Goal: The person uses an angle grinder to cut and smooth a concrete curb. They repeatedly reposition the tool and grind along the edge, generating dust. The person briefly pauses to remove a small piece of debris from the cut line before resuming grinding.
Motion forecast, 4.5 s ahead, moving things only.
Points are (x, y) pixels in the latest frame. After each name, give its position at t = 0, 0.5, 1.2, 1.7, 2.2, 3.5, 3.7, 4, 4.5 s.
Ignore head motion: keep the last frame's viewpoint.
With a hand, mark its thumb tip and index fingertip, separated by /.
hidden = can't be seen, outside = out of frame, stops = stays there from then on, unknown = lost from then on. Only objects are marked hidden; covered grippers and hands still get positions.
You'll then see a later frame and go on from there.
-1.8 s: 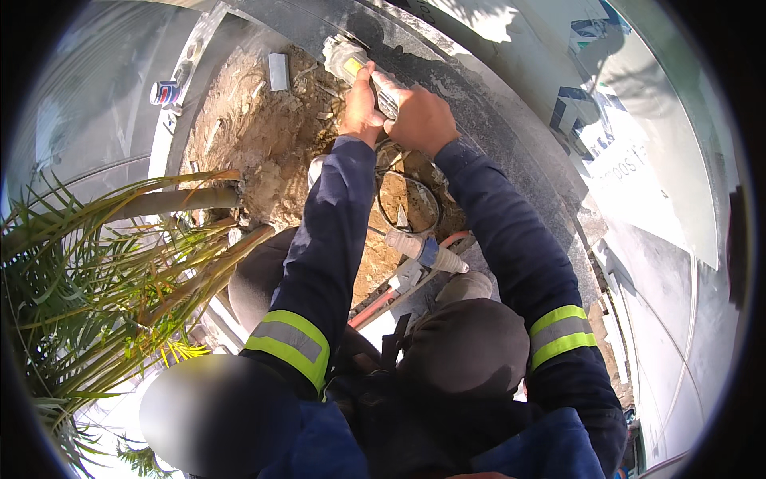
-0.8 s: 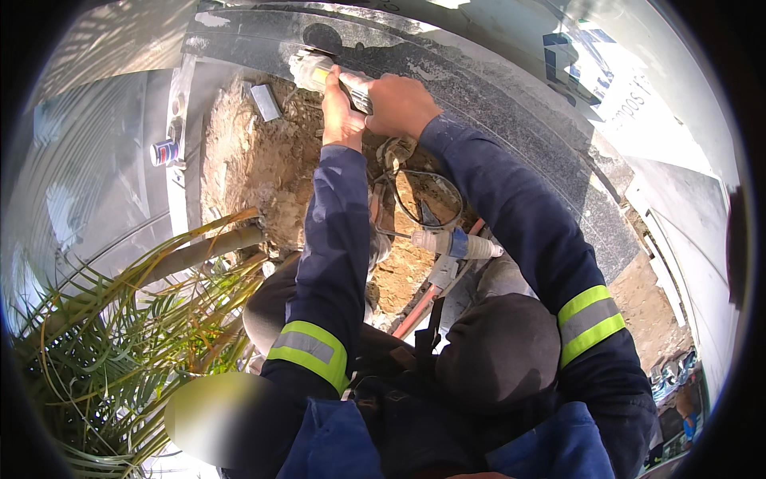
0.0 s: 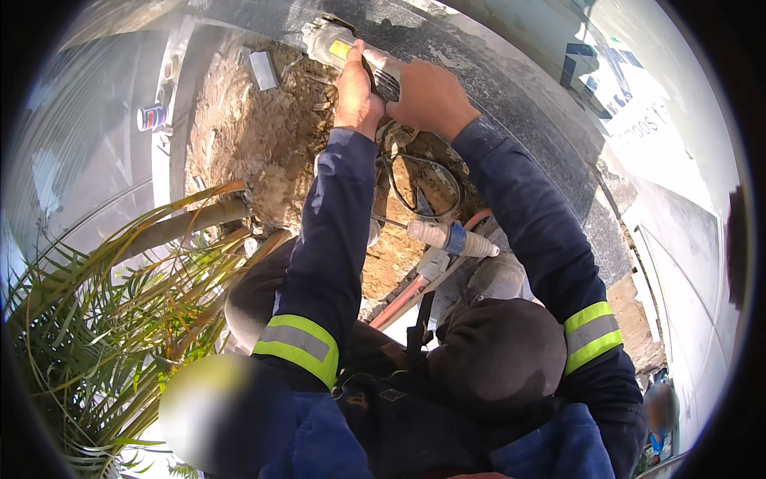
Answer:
angle grinder: (354, 57) (345, 55) (351, 58) (365, 71) (371, 77) (362, 67) (381, 67) (312, 50) (409, 51)
left hand: (349, 43)/(365, 47) (343, 42)/(360, 45) (346, 46)/(362, 48) (362, 55)/(377, 57) (368, 56)/(382, 59) (365, 54)/(375, 58) (373, 54)/(386, 60) (315, 37)/(340, 36) (409, 57)/(435, 60)
right hand: (397, 104)/(385, 71) (393, 102)/(381, 72) (397, 105)/(384, 70) (411, 121)/(390, 72) (414, 123)/(392, 74) (403, 118)/(389, 75) (415, 121)/(396, 70) (366, 102)/(345, 72) (420, 145)/(428, 95)

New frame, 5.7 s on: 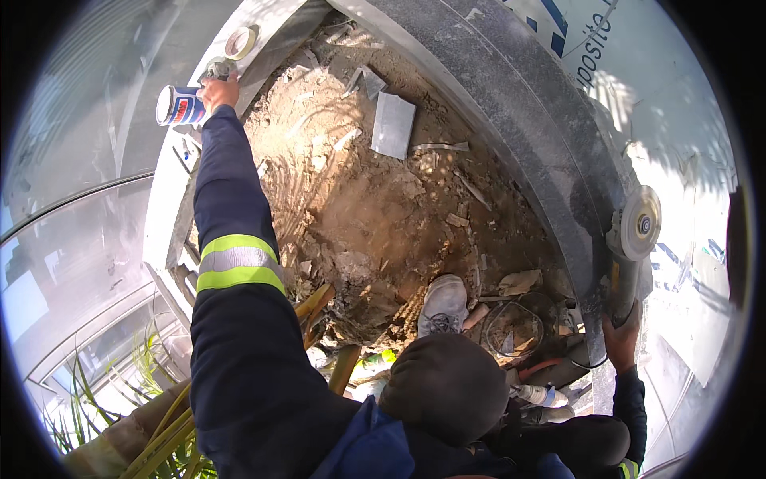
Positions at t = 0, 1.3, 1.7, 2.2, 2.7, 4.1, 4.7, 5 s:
angle grinder: (630, 254) (595, 227) (601, 238) (608, 255) (610, 267) (595, 331) (598, 296) (605, 292)
gray tape measure: (219, 72) hidden outside (622, 437) (615, 409) hidden hidden hidden
right hand: (608, 316)/(628, 291) (571, 269)/(587, 247) (584, 272)/(596, 257) (584, 288)/(591, 275) (582, 300)/(592, 287) (583, 382)/(608, 347) (586, 351)/(602, 316) (591, 342)/(609, 310)

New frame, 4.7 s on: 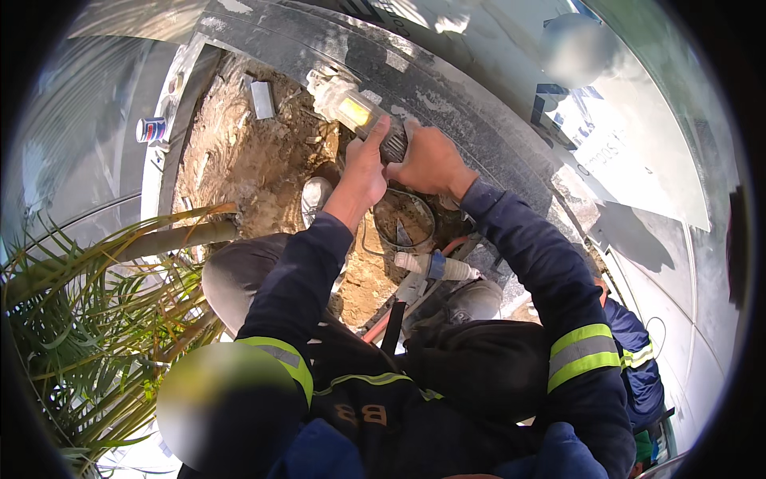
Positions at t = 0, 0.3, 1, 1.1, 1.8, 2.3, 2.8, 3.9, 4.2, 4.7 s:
angle grinder: (359, 115) (373, 112) (372, 107) (367, 105) (363, 99) (363, 101) (371, 110) (360, 102) (373, 111) (367, 105)
left hand: (359, 113)/(387, 117) (397, 116)/(407, 121) (392, 111)/(402, 118) (386, 108)/(396, 115) (380, 100)/(390, 106) (384, 103)/(393, 105) (391, 115)/(405, 119) (378, 102)/(389, 105) (393, 113)/(402, 116) (385, 104)/(394, 108)
right hand: (392, 171)/(409, 141) (403, 166)/(422, 135) (399, 158)/(417, 132) (392, 156)/(410, 129) (392, 144)/(405, 126) (391, 146)/(405, 125) (402, 162)/(418, 138) (386, 151)/(403, 129) (406, 161)/(417, 143) (396, 151)/(405, 134)

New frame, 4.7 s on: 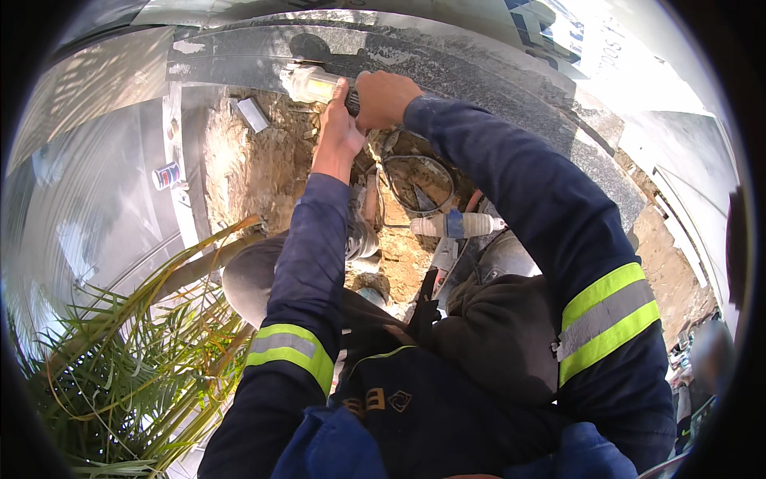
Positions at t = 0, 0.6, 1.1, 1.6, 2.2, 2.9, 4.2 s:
left hand: (341, 79)/(356, 79) (341, 80)/(357, 78) (353, 87)/(371, 84) stops
right hand: (368, 121)/(374, 100) (368, 125)/(374, 103) (383, 133)/(393, 110) (383, 128)/(389, 107) (374, 124)/(380, 107) (378, 126)/(384, 106) (382, 122)/(391, 100)

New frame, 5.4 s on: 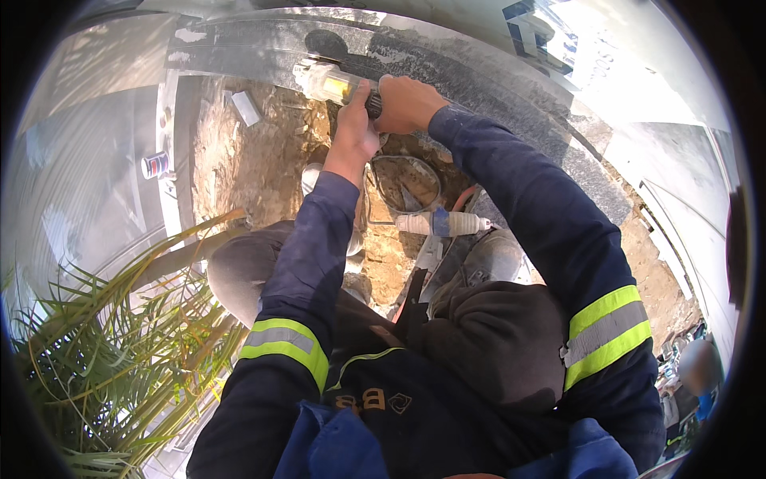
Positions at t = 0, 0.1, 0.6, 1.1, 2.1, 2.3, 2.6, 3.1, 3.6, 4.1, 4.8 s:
angle grinder: (339, 86) (336, 85) (350, 89) (351, 94) (342, 87) (346, 86) (355, 95) (357, 96) (349, 91) stops
left hand: (359, 84)/(376, 83) (354, 81)/(370, 79) (370, 88)/(384, 88) (374, 89)/(386, 89) (363, 83)/(377, 82) (368, 84)/(381, 84) (379, 89)/(389, 92) (381, 91)/(389, 92) (372, 87)/(382, 87) stops
right hand: (387, 121)/(394, 103) (381, 117)/(387, 99) (395, 127)/(404, 108) (398, 134)/(409, 112) (385, 126)/(395, 104) (392, 128)/(402, 106) (403, 134)/(413, 113) (404, 139)/(411, 116) (399, 133)/(406, 111) (394, 130)/(401, 108) (393, 130)/(399, 111)

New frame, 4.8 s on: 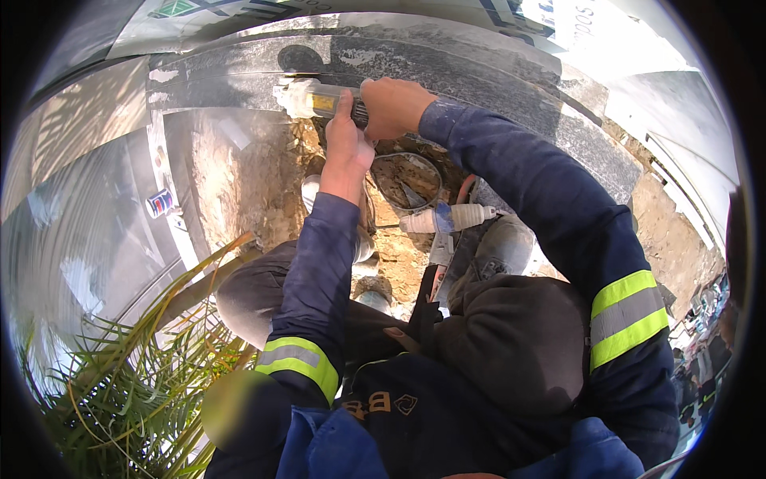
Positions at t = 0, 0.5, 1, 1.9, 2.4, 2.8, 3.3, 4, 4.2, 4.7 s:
angle grinder: (324, 101) (343, 104) (351, 107) (337, 107) (350, 107) (339, 105) (338, 103) (343, 101) (348, 105) (342, 102)
left hand: (342, 93)/(358, 88) (367, 97)/(378, 96) (377, 102)/(387, 100) (364, 99)/(376, 99) (378, 101)/(387, 101) (365, 96)/(375, 96) (365, 95)/(376, 93) (371, 96)/(382, 96) (378, 100)/(389, 102) (371, 95)/(382, 97)
right hand: (377, 133)/(380, 112) (401, 139)/(405, 114) (411, 145)/(413, 117) (394, 140)/(398, 112) (410, 143)/(416, 116) (398, 138)/(403, 111) (396, 137)/(401, 108) (399, 138)/(407, 106) stops

